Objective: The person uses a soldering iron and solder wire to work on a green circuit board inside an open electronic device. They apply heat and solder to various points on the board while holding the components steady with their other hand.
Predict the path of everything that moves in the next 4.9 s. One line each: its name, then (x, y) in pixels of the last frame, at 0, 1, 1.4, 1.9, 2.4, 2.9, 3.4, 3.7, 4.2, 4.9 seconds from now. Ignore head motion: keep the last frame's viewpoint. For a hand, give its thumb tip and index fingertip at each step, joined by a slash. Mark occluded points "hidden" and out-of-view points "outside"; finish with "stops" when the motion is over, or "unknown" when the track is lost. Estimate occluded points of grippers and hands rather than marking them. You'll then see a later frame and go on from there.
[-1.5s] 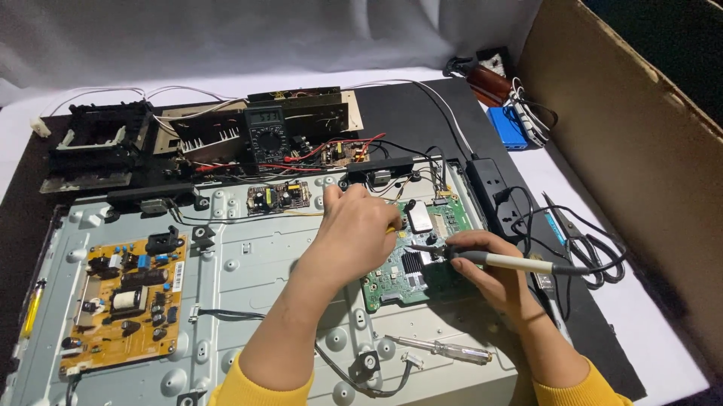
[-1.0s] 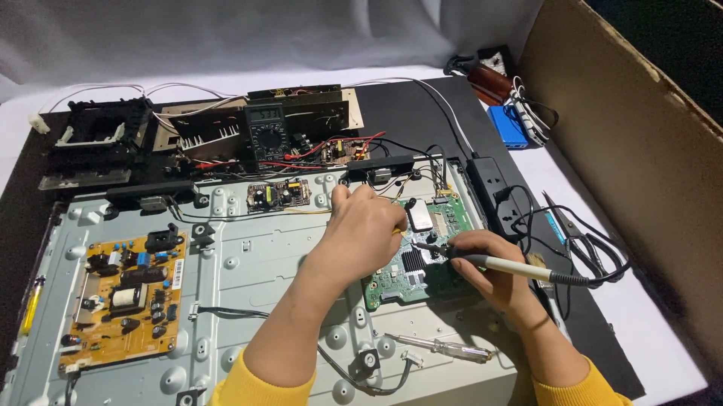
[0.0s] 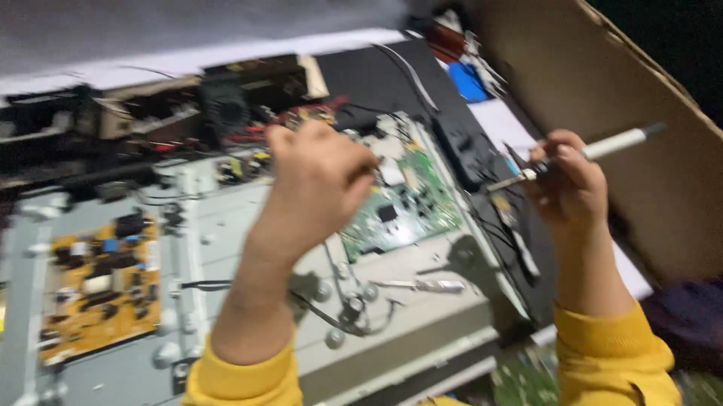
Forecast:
soldering iron with white handle: (587, 152) (439, 152) (437, 170) (438, 173) (436, 174) (439, 176) (432, 180) (436, 177) (439, 176) (441, 174)
yellow spool of solder wire: (348, 181) (332, 193) hidden hidden hidden hidden hidden hidden hidden hidden
left hand: (370, 172)/(374, 170) (337, 198)/(339, 190) stops
right hand: (558, 151)/(553, 139) (395, 164)/(397, 158) (399, 172)/(400, 174) (399, 173)/(400, 173) (399, 174)/(399, 174) (398, 176)/(402, 176) (394, 181)/(396, 179) (399, 176)/(401, 176) stops

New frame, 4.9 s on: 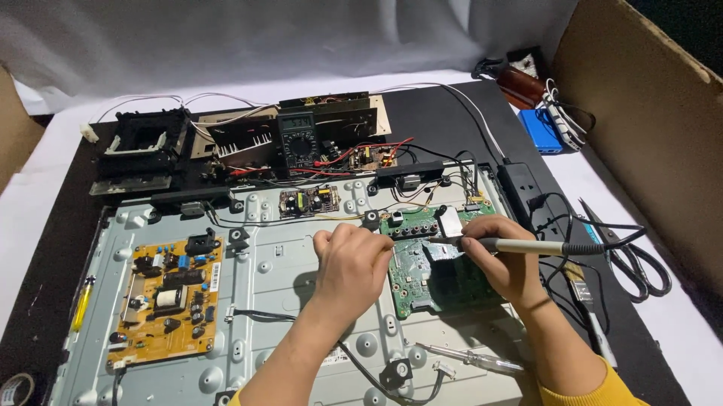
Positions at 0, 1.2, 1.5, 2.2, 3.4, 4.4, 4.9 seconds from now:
left hand: (388, 252)/(390, 248) (393, 254)/(396, 250) (396, 255)/(399, 252) (397, 255)/(400, 251) (408, 256)/(411, 254) (383, 249)/(392, 252) (385, 252)/(392, 252)
right hand: (463, 236)/(464, 237) (465, 233)/(467, 233) (464, 235)/(464, 235) (468, 232)/(467, 232) (480, 230)/(477, 228) (465, 241)/(464, 239) (454, 243)/(454, 243)

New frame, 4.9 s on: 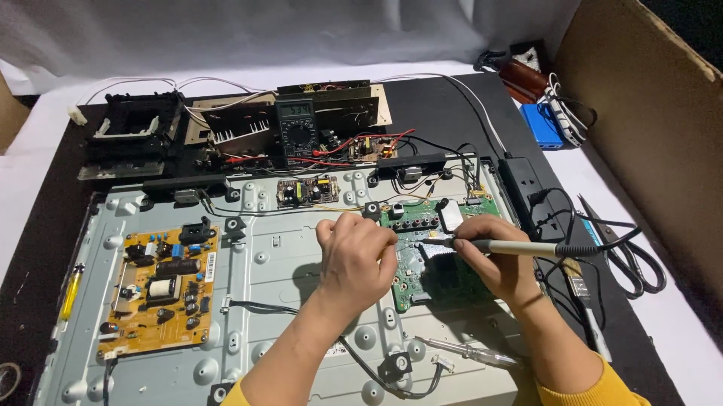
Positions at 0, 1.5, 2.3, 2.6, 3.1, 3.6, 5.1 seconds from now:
soldering iron with white handle: (500, 247) (504, 247) (509, 250) (508, 254) (505, 253) (498, 255) (484, 254)
left hand: (387, 244)/(394, 244) (392, 249)/(399, 250) (390, 250)/(399, 250) (389, 252)/(399, 252) (391, 256)/(400, 255) (378, 249)/(386, 247) (364, 240)/(373, 237)
right hand: (457, 237)/(457, 237) (462, 236)/(460, 235) (465, 238)/(463, 238) (462, 244)/(461, 243) (461, 242)/(457, 242) (453, 243)/(451, 246) (445, 248)/(448, 239)

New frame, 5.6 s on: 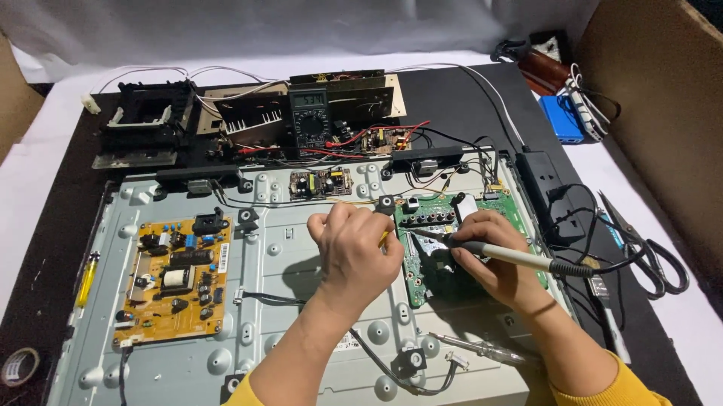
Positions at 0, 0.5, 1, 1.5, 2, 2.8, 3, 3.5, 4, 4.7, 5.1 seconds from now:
soldering iron with white handle: (494, 251) (506, 256) (508, 257) (507, 256) (508, 261) (508, 260) (515, 261) (511, 262) (511, 262) (514, 266) (520, 264)
yellow spool of solder wire: (383, 238) (383, 240) (390, 245) (392, 244) (393, 247) (392, 248) (389, 249) (391, 250) (392, 251) (394, 255) (394, 256)
left hand: (383, 237)/(390, 234) (385, 239)/(394, 237) (390, 246)/(399, 244) (391, 245)/(402, 244) (393, 246)/(401, 247) (393, 249)/(399, 249) (391, 248)/(399, 250) (393, 251)/(399, 252) (394, 251)/(400, 252) (396, 256)/(403, 257) (396, 256)/(405, 256)
right hand: (456, 247)/(455, 237) (466, 250)/(467, 243) (468, 253)/(470, 250) (466, 252)/(469, 249) (467, 256)/(470, 256) (467, 258)/(470, 256) (471, 258)/(474, 256) (467, 259)/(471, 258) (468, 260)/(473, 259) (471, 264)/(476, 264) (474, 261)/(479, 263)

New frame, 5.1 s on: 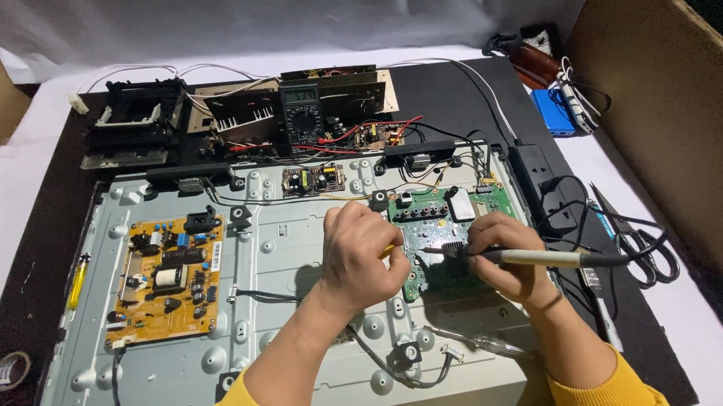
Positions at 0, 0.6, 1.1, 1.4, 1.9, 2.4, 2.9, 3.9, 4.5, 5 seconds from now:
soldering iron with white handle: (513, 256) (519, 250) (517, 252) (528, 247) (519, 250) (531, 247) (524, 248) (587, 209) (652, 213) (603, 355)
yellow spool of solder wire: (387, 251) (400, 258) (401, 259) (399, 259) (401, 262) hidden hidden (378, 247) outside outside
left hand: (389, 251)/(397, 251) (399, 259)/(407, 258) (403, 259)/(408, 258) (402, 258)/(409, 258) (404, 257)/(411, 257) (405, 258)/(412, 260) (408, 259)/(413, 260) (388, 238)/(390, 231) outside outside
right hand: (468, 255)/(472, 256) (480, 248)/(482, 251) (478, 248)/(480, 253) (486, 245)/(488, 250) (479, 246)/(482, 251) (488, 243)/(492, 249) (484, 242)/(487, 249) (583, 187)/(556, 197) (636, 186)/(628, 208) (549, 383)/(539, 353)

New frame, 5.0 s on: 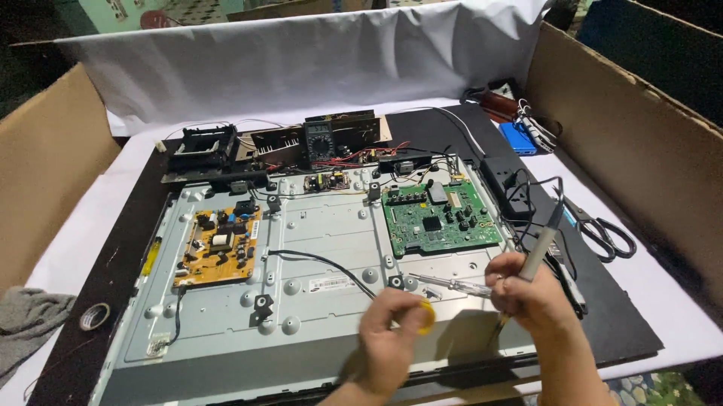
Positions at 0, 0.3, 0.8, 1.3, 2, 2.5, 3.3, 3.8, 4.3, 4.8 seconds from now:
soldering iron with white handle: (532, 262) (534, 297) (528, 290) (513, 285) (571, 245) (519, 164) (461, 210) stops
yellow spool of solder wire: (421, 316) (443, 327) (442, 323) (412, 305) (327, 236) (364, 199) hidden hidden hidden hidden
left hand: (422, 312)/(424, 307) (439, 320)/(442, 315) (440, 319)/(441, 310) (416, 313)/(406, 299) (330, 239)/(327, 235) (365, 204)/(361, 196) (352, 207)/(356, 208) (355, 210)/(358, 211) stops
right hand: (498, 289)/(491, 271) (505, 318)/(494, 295) (499, 293)/(501, 303) (487, 286)/(489, 300) (604, 225)/(547, 240) (474, 169)/(486, 162) (421, 214)/(429, 214) (418, 211)/(425, 212) (425, 209)/(432, 213) (423, 208)/(428, 213)

